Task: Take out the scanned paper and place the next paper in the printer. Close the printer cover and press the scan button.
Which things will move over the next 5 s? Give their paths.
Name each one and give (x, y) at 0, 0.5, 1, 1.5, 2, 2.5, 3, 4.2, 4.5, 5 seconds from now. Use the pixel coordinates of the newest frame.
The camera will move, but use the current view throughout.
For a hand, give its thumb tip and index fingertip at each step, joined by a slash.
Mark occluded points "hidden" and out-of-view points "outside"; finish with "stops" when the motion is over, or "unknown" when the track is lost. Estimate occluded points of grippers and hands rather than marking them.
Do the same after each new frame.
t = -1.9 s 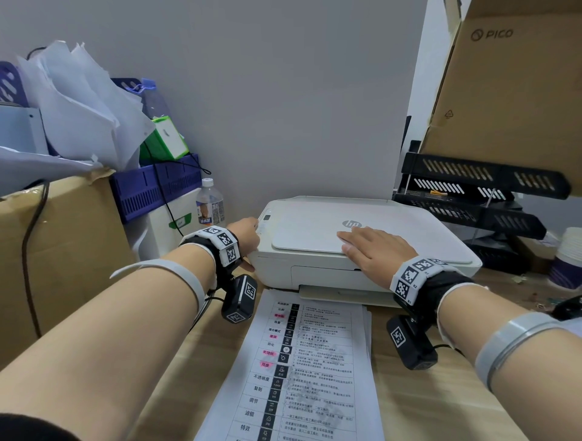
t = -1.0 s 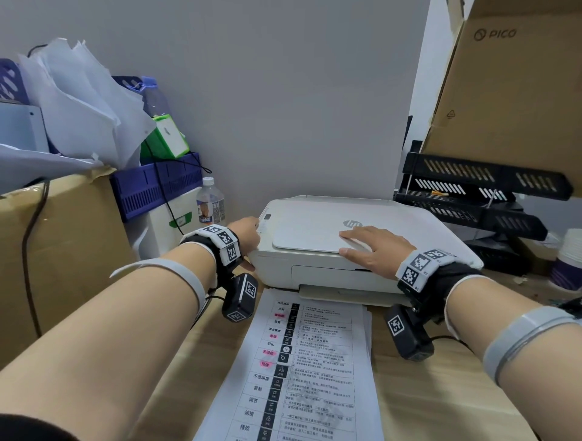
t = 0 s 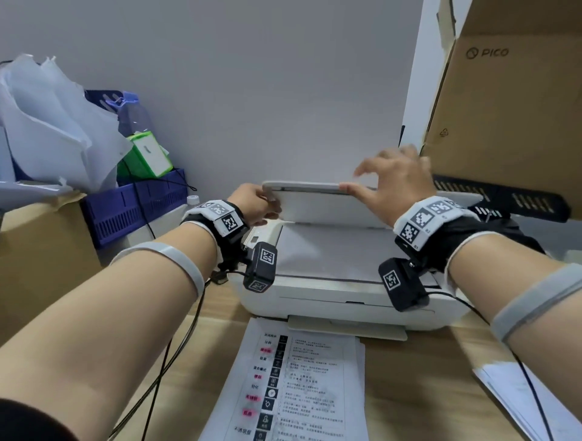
white printer scanner lid: (341, 202) (353, 168) stops
sheet printed with rows of numbers: (336, 253) (336, 253) (337, 256) (334, 265) (504, 257) outside outside outside stops
sheet with black stripe and pink highlights: (293, 386) (293, 386) (293, 386) (293, 386) (293, 386) (293, 386) (293, 386) (280, 439) (294, 415) (342, 197)
left hand: (280, 203)/(281, 203) (284, 173)/(292, 161) (286, 187)/(291, 177) (285, 221)/(294, 222) (404, 213)/(408, 209) (550, 336)/(559, 335) (532, 382)/(529, 355) (328, 359)/(348, 323) (329, 331)/(330, 316) (305, 146)/(295, 145)
right hand: (340, 184)/(357, 176) (355, 230)/(356, 218) (347, 271)/(351, 253) (378, 287)/(370, 284) outside/(577, 260) outside outside (353, 396)/(367, 411) (350, 354)/(360, 368) (431, 151)/(416, 151)

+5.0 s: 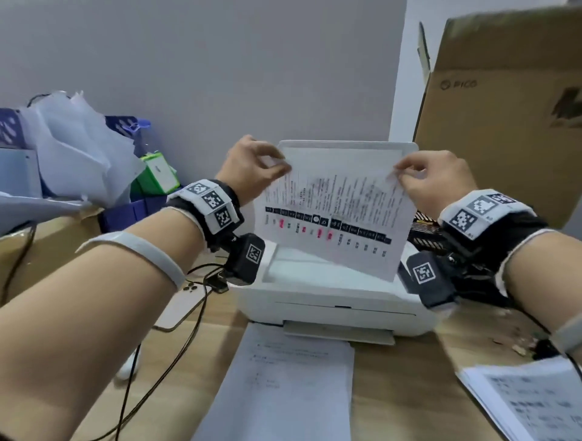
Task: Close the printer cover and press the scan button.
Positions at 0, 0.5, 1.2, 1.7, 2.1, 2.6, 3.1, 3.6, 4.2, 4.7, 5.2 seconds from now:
white printer scanner lid: (346, 150) (346, 150) (346, 150) (346, 150) (346, 150) (340, 182) (320, 218) (349, 258) stops
sheet with black stripe and pink highlights: (332, 211) (334, 250) (336, 262) (338, 261) (329, 256) stops
left hand: (295, 167)/(286, 166) (296, 258)/(293, 258) (295, 266)/(301, 268) (296, 271)/(305, 268) (291, 205)/(298, 200) (289, 181)/(276, 168) (264, 223)/(268, 220) (228, 274)/(253, 263) (243, 278)/(251, 260) (238, 277)/(251, 260) (246, 284)/(253, 275)
right hand: (404, 171)/(392, 171) (394, 265)/(382, 263) (393, 280)/(387, 276) (395, 279)/(389, 275) (383, 238)/(386, 217) (356, 193)/(359, 161) (331, 212)/(326, 212) (313, 275)/(314, 269) stops

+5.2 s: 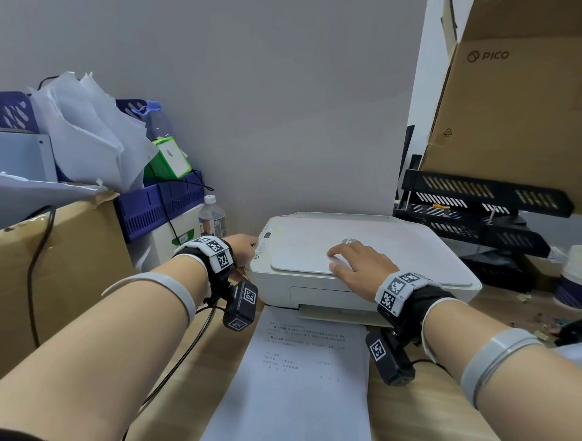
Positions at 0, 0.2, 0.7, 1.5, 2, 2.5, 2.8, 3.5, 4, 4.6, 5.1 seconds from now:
white printer scanner lid: (366, 244) (366, 244) (366, 244) (366, 244) (366, 244) (366, 244) (366, 244) (351, 207) (360, 173) stops
sheet with black stripe and pink highlights: (347, 240) (347, 240) (347, 240) (347, 240) (347, 240) (347, 240) (347, 240) (347, 240) (347, 240) (344, 242) (335, 249)
left hand: (261, 268)/(268, 260) (257, 266)/(269, 257) (256, 267)/(269, 258) (256, 268)/(272, 258) (260, 271)/(276, 255) (255, 267)/(275, 253) (248, 262)/(271, 248) (285, 223)/(281, 200) (285, 187)/(297, 174) (290, 182)/(299, 166) (307, 178)/(318, 180)
right hand: (333, 262)/(330, 254) (332, 262)/(329, 254) (333, 263)/(329, 254) (332, 263)/(329, 254) (333, 263)/(329, 253) (328, 269)/(328, 253) (330, 269)/(331, 254) (340, 189)/(350, 191) (342, 238)/(346, 218) (353, 278)/(356, 248) (379, 254)/(379, 261)

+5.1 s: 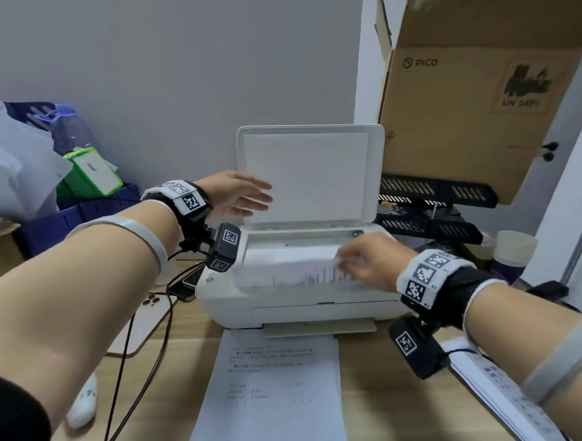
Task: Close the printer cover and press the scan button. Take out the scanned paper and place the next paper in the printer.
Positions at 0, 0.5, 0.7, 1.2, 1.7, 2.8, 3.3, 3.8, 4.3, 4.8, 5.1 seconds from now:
sheet with black stripe and pink highlights: (296, 266) (460, 220) (549, 268) outside (521, 418) stops
sheet with a few lines of text: (273, 386) (273, 386) (273, 386) (273, 386) (273, 386) outside (256, 435) (299, 247) (318, 212) (312, 254) (312, 255)
left hand: (259, 188)/(271, 190) (360, 195)/(357, 191) (418, 212)/(418, 204) (489, 344)/(494, 344) (462, 352)/(455, 342) (258, 373)/(259, 346) (287, 332)/(287, 305) (254, 190)/(247, 187) (256, 200)/(257, 199) (241, 270)/(260, 265) (240, 276)/(260, 271)
right hand: (340, 263)/(341, 270) (514, 222)/(511, 231) outside outside (493, 360)/(487, 364) (321, 384)/(334, 394) (312, 370)/(303, 387) (376, 226)/(376, 232) (383, 205)/(369, 203) (363, 273)/(358, 267) (370, 272)/(361, 268)

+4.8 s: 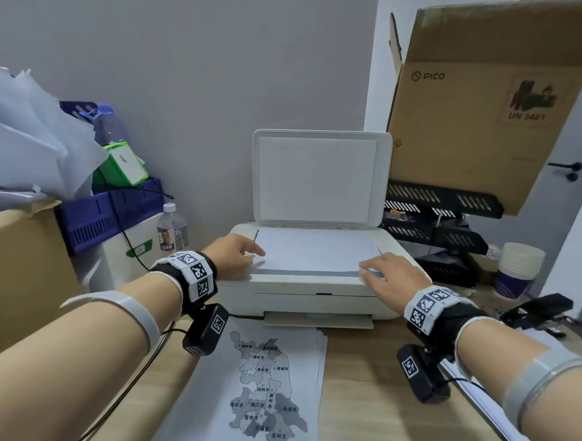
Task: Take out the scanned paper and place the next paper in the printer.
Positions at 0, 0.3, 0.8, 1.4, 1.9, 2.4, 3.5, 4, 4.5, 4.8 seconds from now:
white printer scanner lid: (319, 178) (319, 178) (319, 178) (319, 178) (317, 172) (317, 185) (325, 249) stops
left hand: (247, 257)/(265, 255) (246, 263)/(265, 261) (241, 260)/(263, 261) (239, 233)/(259, 232) (270, 173)/(258, 161) (250, 181)/(251, 180) (218, 255)/(229, 253) (215, 259)/(228, 253) (217, 258)/(225, 249) (216, 255)/(225, 249)
right hand: (362, 269)/(359, 265) (369, 268)/(361, 266) (370, 269)/(361, 269) (357, 244)/(353, 238) (312, 184)/(310, 179) (303, 169)/(305, 154) (287, 263)/(287, 257) stops

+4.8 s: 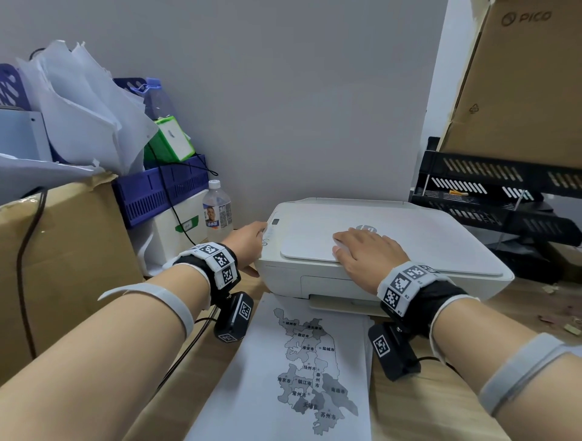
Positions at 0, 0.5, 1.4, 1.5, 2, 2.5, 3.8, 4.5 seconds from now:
white printer scanner lid: (380, 232) (380, 232) (380, 232) (380, 232) (380, 232) (377, 229) (371, 151) (374, 154)
left hand: (261, 233)/(270, 227) (262, 233)/(267, 226) (261, 233)/(268, 228) (261, 233)/(268, 228) (260, 233)/(268, 227) (266, 235)/(281, 231) (312, 157)/(314, 144) (324, 194)/(332, 199)
right hand: (338, 245)/(335, 237) (338, 245)/(336, 237) (338, 245)/(335, 236) (338, 245)/(335, 236) (326, 254)/(335, 237) (332, 258)/(334, 243) (369, 240)/(372, 229) (398, 264)/(397, 265)

